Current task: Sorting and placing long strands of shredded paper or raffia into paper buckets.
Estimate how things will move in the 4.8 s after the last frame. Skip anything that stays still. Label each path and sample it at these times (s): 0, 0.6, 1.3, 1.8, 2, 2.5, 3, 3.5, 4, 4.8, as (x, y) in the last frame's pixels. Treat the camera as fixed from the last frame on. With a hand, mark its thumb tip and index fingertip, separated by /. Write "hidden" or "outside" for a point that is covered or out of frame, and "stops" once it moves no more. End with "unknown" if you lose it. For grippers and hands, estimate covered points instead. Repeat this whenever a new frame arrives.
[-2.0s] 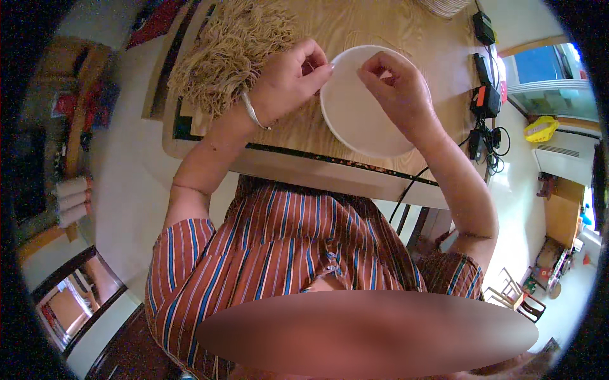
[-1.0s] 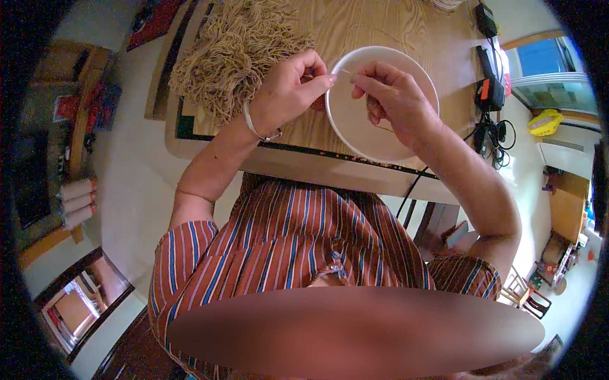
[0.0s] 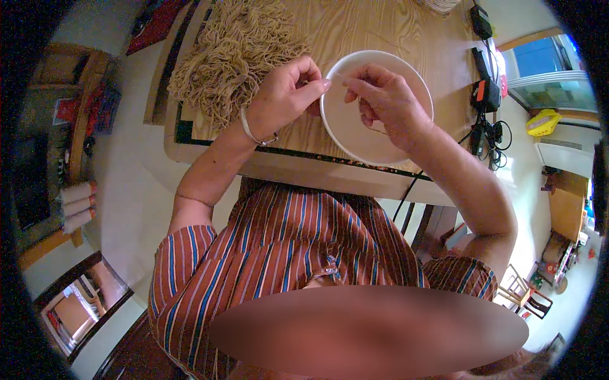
beige twine strand: (344, 80) (340, 78) (339, 77) (338, 78) (338, 76) (336, 76) (338, 66) (334, 77) (338, 74) (342, 79)
left hand: (328, 83)/(320, 88) (322, 72)/(325, 75) (327, 68)/(330, 68) (321, 70)/(327, 65) (322, 71)/(332, 66) (320, 64)/(323, 63) (320, 54)/(325, 50) (329, 70)/(330, 63) (335, 67)/(337, 63) (334, 88)/(335, 74)
right hand: (347, 80)/(347, 85) (344, 80)/(346, 86) (342, 78)/(342, 85) (342, 79)/(341, 85) (341, 79)/(339, 83) (340, 77)/(340, 84) (339, 73)/(341, 81) (334, 85)/(337, 89) (329, 83)/(335, 79) (350, 73)/(344, 79)

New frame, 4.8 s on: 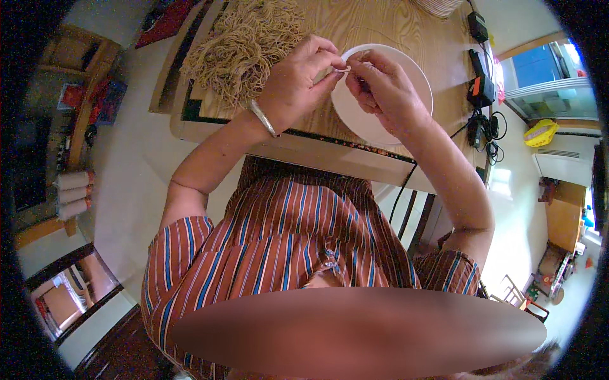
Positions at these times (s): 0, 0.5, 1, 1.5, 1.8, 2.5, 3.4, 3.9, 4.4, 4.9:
orange paper bucket with white interior: (381, 97) (382, 101) (384, 103) (384, 104) stops
beige twine strand: (345, 68) (348, 71) (352, 72) (355, 63) (359, 79) (360, 75) (357, 83) (352, 75) stops
left hand: (338, 77)/(339, 64) (339, 78)/(338, 69) (345, 76)/(343, 67) (343, 69)/(345, 64) (351, 80)/(352, 72) (350, 78)/(350, 69) (351, 87)/(345, 76) (357, 93)/(344, 85) (333, 74)/(332, 65) (347, 84)/(343, 73)
right hand: (353, 63)/(347, 69) (353, 66)/(350, 71) (356, 65)/(354, 70) (355, 82)/(354, 79) (365, 87)/(366, 85) (366, 81)/(367, 71) (359, 79)/(361, 90) (363, 72)/(354, 83) stops

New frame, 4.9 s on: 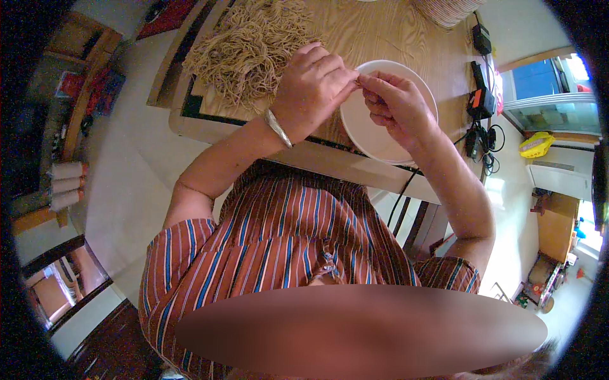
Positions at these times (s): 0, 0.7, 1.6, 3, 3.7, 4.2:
left hand: (352, 87)/(350, 76) (347, 80)/(342, 75) (354, 74)/(351, 66) stops
right hand: (367, 74)/(359, 87) (362, 76)/(359, 88) (361, 79)/(362, 77) (362, 79)/(362, 78) (362, 76)/(367, 74) (363, 77)/(368, 74)

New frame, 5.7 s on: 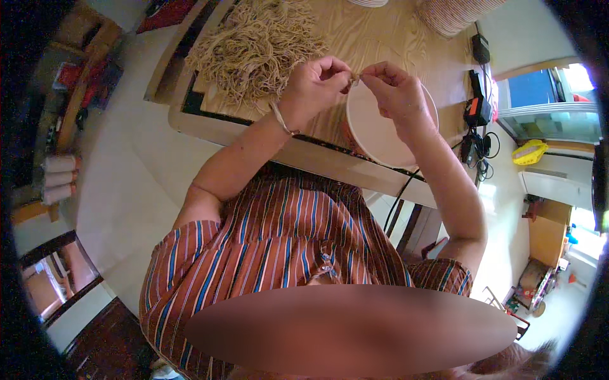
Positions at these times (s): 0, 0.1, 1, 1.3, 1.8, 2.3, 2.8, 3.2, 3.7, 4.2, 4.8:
left hand: (348, 76)/(349, 75) (347, 74)/(350, 74) (345, 70)/(352, 72) (352, 74)/(354, 76) (338, 71)/(345, 72) (351, 78)/(355, 77) (330, 70)/(336, 66) (348, 82)/(349, 80) (344, 79)/(345, 77) (346, 78)/(347, 79) (349, 83)/(351, 82)
right hand: (364, 79)/(364, 80) (364, 81)/(364, 83) (358, 77)/(359, 79) (360, 78)/(360, 77) (361, 78)/(361, 78) (361, 78)/(362, 77) (361, 76)/(362, 75) (361, 77)/(361, 75) (365, 77)/(364, 76) (369, 74)/(367, 66) (369, 83)/(359, 69)

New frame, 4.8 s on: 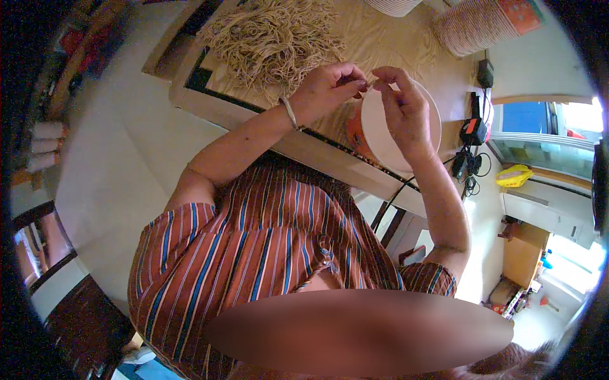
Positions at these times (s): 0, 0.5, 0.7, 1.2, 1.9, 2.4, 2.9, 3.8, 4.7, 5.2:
beige twine strand: (372, 83) (368, 88) (374, 85) (373, 81) (366, 79) (373, 90) (376, 93) (378, 93) (375, 96) (375, 102)
left hand: (363, 85)/(364, 83) (363, 90)/(366, 89) (363, 89)/(366, 88) (362, 79)/(361, 82) (363, 75)/(362, 76) (366, 91)/(370, 87) (373, 97)/(376, 92) (374, 99)/(373, 94) (370, 103)/(370, 99) (367, 111)/(371, 104)
right hand: (383, 88)/(377, 74) (377, 91)/(364, 79) (380, 82)/(372, 67) (383, 76)/(381, 68) (372, 81)/(372, 78) (373, 82)/(373, 81) (375, 83)/(376, 83) (378, 85)/(378, 86) (376, 89)/(376, 88) (376, 93)/(378, 92)

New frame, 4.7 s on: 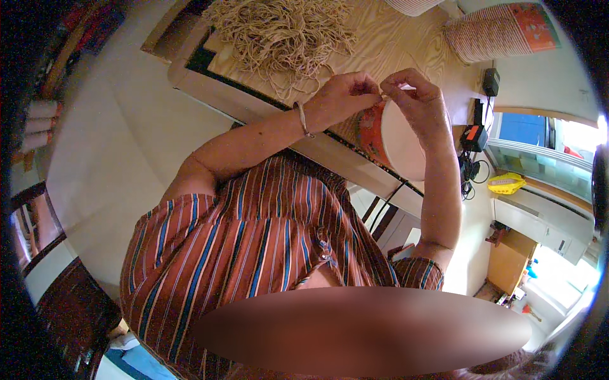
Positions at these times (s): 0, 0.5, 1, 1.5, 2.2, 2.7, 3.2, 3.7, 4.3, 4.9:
beige twine strand: (383, 95) (383, 101) (385, 99) (387, 97) hidden hidden (389, 99) (380, 75) (376, 78) hidden
left hand: (377, 101)/(378, 97) (374, 109)/(379, 102) (378, 107)/(383, 99) (382, 103)/(383, 99) (376, 109)/(379, 103) (382, 102)/(386, 94) (385, 104)/(387, 98) (382, 105)/(381, 98) (376, 107)/(383, 98) (372, 102)/(391, 85)
right hand: (385, 88)/(385, 87) (385, 92)/(387, 91) (386, 90)/(389, 91) (387, 86)/(387, 85) (383, 87)/(382, 88) (383, 87)/(383, 89) (384, 84)/(386, 67) (378, 84)/(386, 71) (376, 86)/(383, 75) (377, 92)/(380, 86)

